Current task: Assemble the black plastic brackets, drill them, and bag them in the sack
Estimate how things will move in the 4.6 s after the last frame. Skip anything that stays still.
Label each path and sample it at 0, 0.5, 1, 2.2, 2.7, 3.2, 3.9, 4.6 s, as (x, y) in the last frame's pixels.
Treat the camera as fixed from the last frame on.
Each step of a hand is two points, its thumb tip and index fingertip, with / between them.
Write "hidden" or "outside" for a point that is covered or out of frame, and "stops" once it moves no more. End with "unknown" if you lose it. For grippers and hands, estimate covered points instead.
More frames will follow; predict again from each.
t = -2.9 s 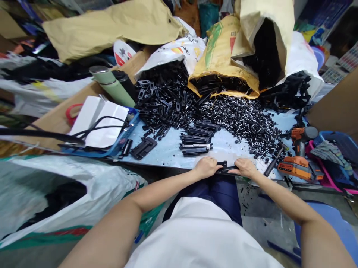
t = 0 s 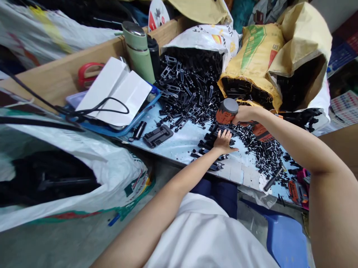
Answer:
orange cordless drill: (246, 121) (243, 128) (238, 136) (234, 152) (266, 134) (266, 138) (263, 149) (260, 161)
left hand: (238, 149)/(230, 135) (236, 157)/(225, 140) (233, 162)/(226, 144) (229, 158)/(221, 147) (224, 137)/(224, 129) (223, 138)/(224, 130) (226, 162)/(221, 147) (217, 173)/(218, 153)
right hand: (231, 125)/(234, 122) (231, 136)/(232, 135) (227, 142)/(227, 140) (222, 160)/(219, 156) (249, 134)/(253, 133) (251, 141)/(249, 138) (251, 153)/(250, 152) (247, 165)/(245, 162)

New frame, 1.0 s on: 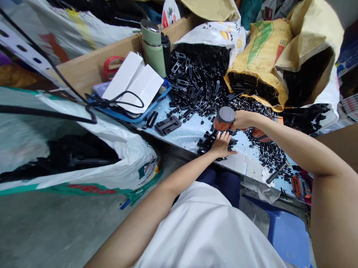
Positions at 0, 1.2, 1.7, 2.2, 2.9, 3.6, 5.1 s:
orange cordless drill: (243, 125) (239, 138) (271, 126) (271, 129) (267, 138) (264, 149) (304, 182)
left hand: (237, 153)/(231, 136) (233, 149)/(226, 139) (230, 130)/(230, 123) (228, 130)/(229, 123) (230, 152)/(227, 139) (222, 163)/(223, 144) (222, 165)/(222, 148)
right hand: (233, 132)/(233, 130) (228, 147)/(225, 143) (254, 126)/(258, 126) (255, 132)/(254, 130) (256, 143)/(254, 142) (251, 153)/(249, 151) (297, 166)/(298, 169)

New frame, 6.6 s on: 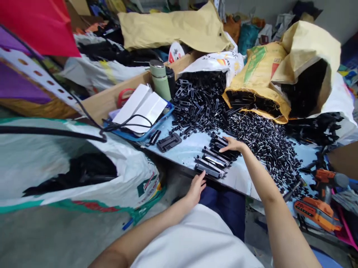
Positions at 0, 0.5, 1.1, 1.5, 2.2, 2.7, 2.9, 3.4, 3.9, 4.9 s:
bunch of assembled black brackets: (216, 158) (208, 174) (59, 162) hidden hidden hidden hidden hidden hidden hidden
long black plastic bracket: hidden hidden hidden hidden hidden hidden (235, 109) (240, 172) (240, 170) (248, 169)
short black plastic lever: hidden hidden hidden hidden hidden (219, 162) (219, 157) (219, 158) (225, 161) (242, 168)
left hand: (204, 171)/(205, 173) (199, 173)/(196, 168) (4, 154)/(25, 156) (55, 158)/(39, 147) (186, 114)/(188, 114) (216, 162)/(219, 164) (221, 161)/(219, 159) (219, 162)/(219, 157) unknown
right hand: (219, 152)/(221, 138) (207, 175)/(202, 158) (26, 132)/(30, 148) (131, 157)/(135, 153) (240, 169)/(235, 171) (234, 115)/(230, 115) (234, 115)/(232, 115) (230, 175)/(232, 171) (238, 171)/(234, 161) (244, 171)/(247, 158)

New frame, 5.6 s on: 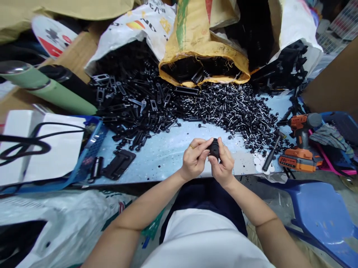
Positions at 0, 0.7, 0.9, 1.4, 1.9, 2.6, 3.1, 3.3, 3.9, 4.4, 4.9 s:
long black plastic bracket: (214, 149) (210, 140) (209, 140) (205, 153) (205, 159) (209, 157) (196, 161) (197, 163) (203, 161) stops
short black plastic lever: (208, 149) (204, 137) (205, 137) (195, 161) (196, 165) (198, 173) (196, 172) stops
thin black plastic arm: hidden hidden hidden hidden hidden (223, 161) (215, 169) (213, 167) (217, 166) stops
left hand: (206, 151)/(214, 138) (203, 138)/(211, 132) (201, 137)/(207, 131) (193, 148)/(191, 144) (202, 159)/(211, 157) (205, 151)/(203, 149) (214, 167)/(209, 156) (214, 173)/(209, 157) (212, 148)/(212, 141) (185, 146)/(188, 146) (184, 159)/(188, 161)
right hand: (210, 160)/(219, 137) (205, 147)/(211, 128) (204, 143)/(209, 126) (215, 127)/(217, 121) (271, 98)/(271, 102) (213, 175)/(214, 180) (219, 171)/(222, 167) (216, 169)/(220, 165) (221, 159)/(223, 157) (218, 152)/(218, 151) (213, 158)/(210, 158)

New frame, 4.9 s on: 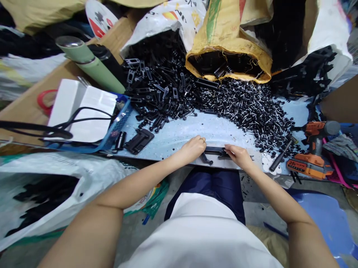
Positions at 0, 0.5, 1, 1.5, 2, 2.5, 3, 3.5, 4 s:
small black-handled hammer: (281, 155) (281, 155) (281, 155) (281, 155) (281, 155) (281, 155) (286, 153) (284, 158) (255, 158)
thin black plastic arm: (227, 157) (227, 157) (227, 157) (227, 157) (227, 157) (228, 151) (236, 152) stops
left hand: (199, 146)/(202, 149) (214, 153)/(216, 144) (223, 159)/(222, 150) (219, 140)/(222, 139) (222, 148)/(221, 141) (218, 159)/(218, 146) (208, 151)/(218, 148) (210, 153)/(219, 147) (210, 154)/(219, 146)
right hand: (225, 150)/(222, 150) (225, 156)/(223, 148) (227, 158)/(223, 150) (212, 164)/(216, 157) (207, 160)/(212, 162) (226, 154)/(231, 147) (283, 160)/(284, 158) (280, 157)/(286, 156) (253, 161)/(253, 162)

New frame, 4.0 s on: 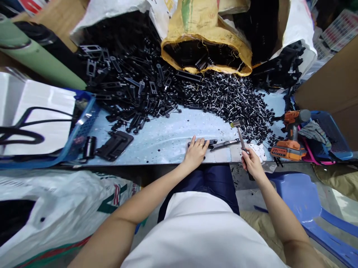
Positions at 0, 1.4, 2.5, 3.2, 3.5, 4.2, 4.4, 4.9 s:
small black-handled hammer: (244, 149) (260, 145) stops
long black plastic bracket: (206, 143) (215, 152) (195, 114) stops
thin black plastic arm: (225, 144) (222, 155) hidden hidden hidden hidden hidden hidden
long black plastic bracket: hidden hidden (188, 70) (216, 135) (214, 138) (202, 136) (200, 132) (203, 134)
short black plastic lever: hidden hidden (142, 85) (170, 121) (189, 134) (181, 139) (183, 137) (196, 138)
left hand: (200, 150)/(208, 141) (211, 148)/(202, 149) (144, 98)/(143, 96) (171, 122)/(169, 127) (189, 134)/(188, 138) (183, 139)/(182, 142) (185, 139)/(184, 137) (198, 139)/(201, 131)
right hand: (243, 152)/(243, 153) (224, 155)/(230, 152) (192, 80)/(195, 82) (222, 141)/(226, 128) (226, 143)/(227, 144) (202, 132)/(202, 133) (196, 135)/(196, 127) (204, 141)/(197, 130)

